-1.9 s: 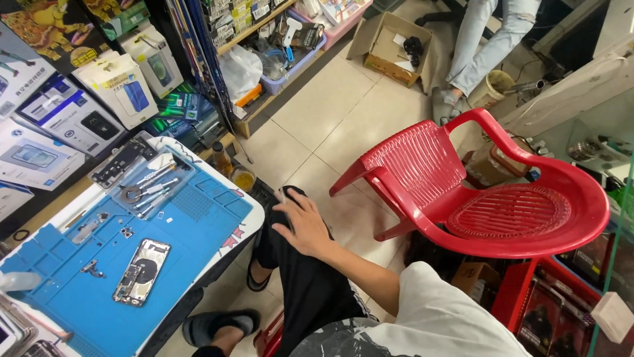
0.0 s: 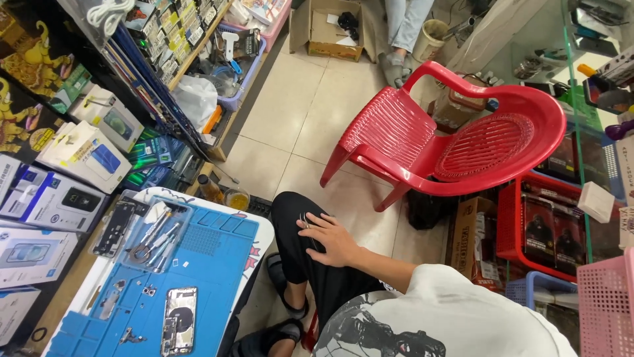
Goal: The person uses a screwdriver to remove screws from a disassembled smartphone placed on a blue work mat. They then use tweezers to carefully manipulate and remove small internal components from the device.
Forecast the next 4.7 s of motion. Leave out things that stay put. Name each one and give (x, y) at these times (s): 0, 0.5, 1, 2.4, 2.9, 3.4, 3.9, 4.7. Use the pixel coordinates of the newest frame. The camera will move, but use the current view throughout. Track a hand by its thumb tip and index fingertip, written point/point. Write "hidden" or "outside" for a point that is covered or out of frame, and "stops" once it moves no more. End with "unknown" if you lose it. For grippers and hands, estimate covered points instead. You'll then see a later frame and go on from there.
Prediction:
curved metal tweezers: (305, 222) (297, 214) (269, 191) (251, 163) (244, 165) (242, 167) (247, 167) (278, 192)
right hand: (310, 251)/(302, 235) (295, 235)/(290, 228) (264, 195)/(262, 192) (252, 178)/(253, 176) (243, 183)/(246, 179) (240, 189)/(252, 186) (244, 186)/(255, 184) (271, 206)/(274, 194)

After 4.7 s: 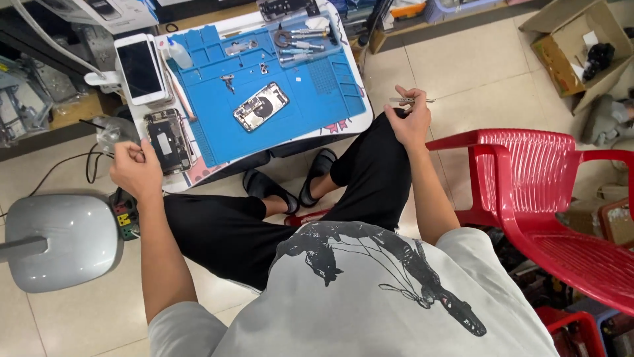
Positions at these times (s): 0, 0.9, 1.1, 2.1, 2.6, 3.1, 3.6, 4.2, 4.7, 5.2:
open smartphone housing with black charging coil: (261, 107) (265, 107) (266, 113) (271, 108) (271, 108) (272, 107) (270, 104) stops
curved metal tweezers: (410, 100) (334, 62) (341, 56) (334, 68) (332, 69) (331, 70) (311, 81) (279, 103) (284, 101) (285, 101)
left hand: (142, 141)/(139, 154) (264, 112)/(248, 86) (264, 126)/(246, 86) (258, 118)/(250, 93) (258, 118)/(250, 93) (258, 118)/(252, 94) (254, 116)/(247, 90) (250, 116)/(248, 87) (254, 108)/(247, 89) (262, 105)/(247, 87)
right hand: (393, 104)/(406, 97) (323, 60)/(324, 57) (327, 56)/(328, 55) (319, 71)/(322, 80) (317, 72)/(322, 81) (317, 72)/(321, 80) (295, 82)/(297, 83) (266, 106)/(266, 106) stops

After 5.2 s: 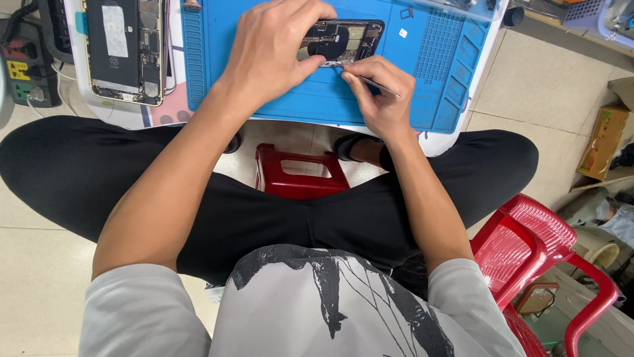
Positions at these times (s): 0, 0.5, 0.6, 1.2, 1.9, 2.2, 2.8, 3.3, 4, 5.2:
open smartphone housing with black charging coil: (337, 42) (336, 47) (338, 47) (339, 47) (342, 55) (343, 56) (341, 53) stops
left hand: (327, 57)/(326, 18) (325, 57)/(323, 25) (325, 57)/(323, 26) (325, 57)/(325, 24) (322, 57)/(327, 44) (321, 57)/(327, 46) (322, 58)/(326, 43) (321, 58)/(326, 41) (323, 61)/(328, 38) (326, 59)/(329, 32)

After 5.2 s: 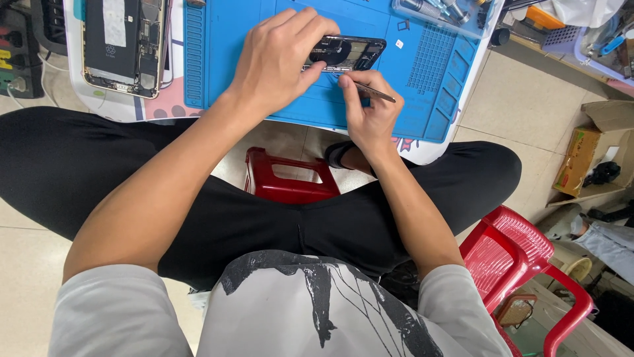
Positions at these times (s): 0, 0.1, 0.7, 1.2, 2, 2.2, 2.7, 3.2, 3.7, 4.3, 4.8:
open smartphone housing with black charging coil: (339, 53) (340, 52) (341, 51) (341, 52) (344, 55) (343, 52) (344, 61) (345, 67) stops
curved metal tweezers: (369, 89) (366, 89) (364, 88) (369, 92) (367, 99) (368, 91) (372, 91) (370, 90) (369, 87) (368, 86) (391, 107)
left hand: (325, 62)/(330, 35) (325, 62)/(330, 35) (326, 61)/(331, 33) (327, 65)/(331, 34) (324, 64)/(332, 39) (327, 65)/(332, 35) (321, 61)/(330, 47) (304, 48)/(334, 50) (311, 50)/(336, 49) (313, 51)/(334, 50) (309, 48)/(334, 48)
right hand: (345, 77)/(344, 77) (344, 77)/(344, 77) (342, 74)/(342, 75) (346, 78)/(347, 83) (343, 83)/(343, 83) (349, 80)/(349, 78) (351, 83)/(351, 83) (350, 78)/(348, 81) (349, 76)/(347, 80) (349, 75)/(346, 81) (399, 168)/(388, 102)

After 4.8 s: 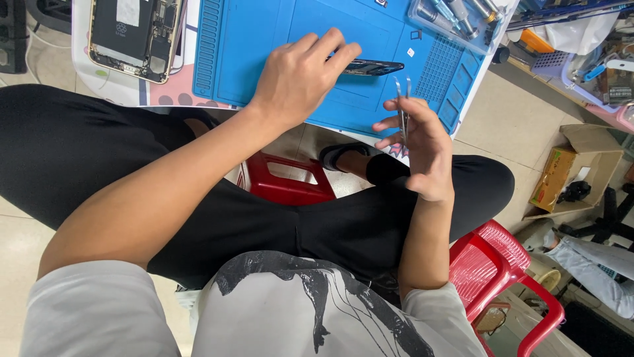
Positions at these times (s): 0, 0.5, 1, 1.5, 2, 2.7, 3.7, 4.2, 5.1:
curved metal tweezers: (403, 112) (359, 97) (357, 101) (357, 101) (356, 100) (357, 101) (356, 94) (372, 97) (427, 111)
left hand: (322, 46)/(348, 49) (322, 50)/(348, 53) (327, 53)/(347, 58) (324, 53)/(346, 59) (326, 53)/(346, 60) (325, 55)/(347, 60) (323, 50)/(348, 52) (340, 70)/(349, 47) (342, 72)/(351, 43)
right hand: (408, 173)/(399, 107) (356, 98)/(359, 93) (354, 96)/(355, 92) (352, 95)/(353, 92) (352, 95)/(353, 92) (355, 96)/(353, 97) (357, 100)/(354, 102) (374, 103)/(374, 99) (411, 110)/(414, 89)

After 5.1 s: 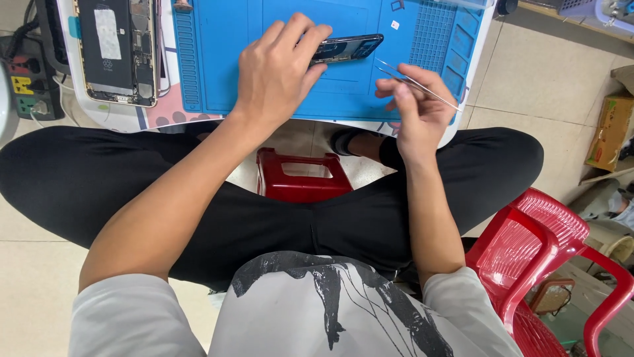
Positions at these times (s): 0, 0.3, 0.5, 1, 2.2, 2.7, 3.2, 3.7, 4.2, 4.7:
curved metal tweezers: (418, 85) (368, 92) (367, 93) (361, 94) (359, 96) (368, 85) (377, 72) stops
left hand: (326, 62)/(324, 31) (322, 59)/(323, 31) (314, 57)/(322, 35) (307, 48)/(320, 36) (314, 54)/(320, 33) (314, 52)/(320, 32) (311, 50)/(321, 35) (298, 43)/(319, 42) stops
right hand: (401, 87)/(401, 65) (354, 86)/(351, 80) (352, 85)/(345, 82) (349, 88)/(340, 83) (340, 87)/(342, 89) (348, 78)/(353, 79) (356, 64)/(354, 68) stops

